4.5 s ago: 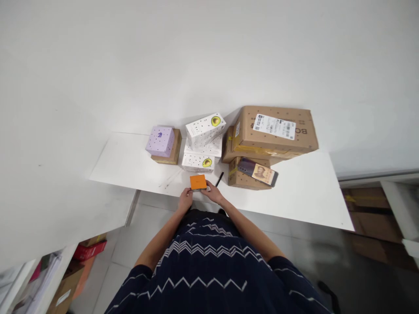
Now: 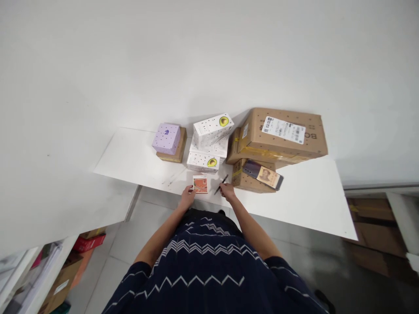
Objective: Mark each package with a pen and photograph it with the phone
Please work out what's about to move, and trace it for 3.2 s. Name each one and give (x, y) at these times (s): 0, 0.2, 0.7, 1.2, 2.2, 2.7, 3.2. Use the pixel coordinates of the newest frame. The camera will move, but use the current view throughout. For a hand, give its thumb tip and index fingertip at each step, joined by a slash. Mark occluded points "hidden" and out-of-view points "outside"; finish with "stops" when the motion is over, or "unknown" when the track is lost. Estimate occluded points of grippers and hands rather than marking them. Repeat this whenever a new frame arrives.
black pen: (221, 184) (222, 190) (213, 185) (211, 185) (225, 182) (218, 178) (218, 178)
right hand: (218, 180)/(217, 183) (218, 186)/(221, 189) (205, 179)/(204, 178) (204, 179)/(203, 180) (217, 181)/(216, 186) (217, 185)/(219, 184) (260, 180)/(263, 166)

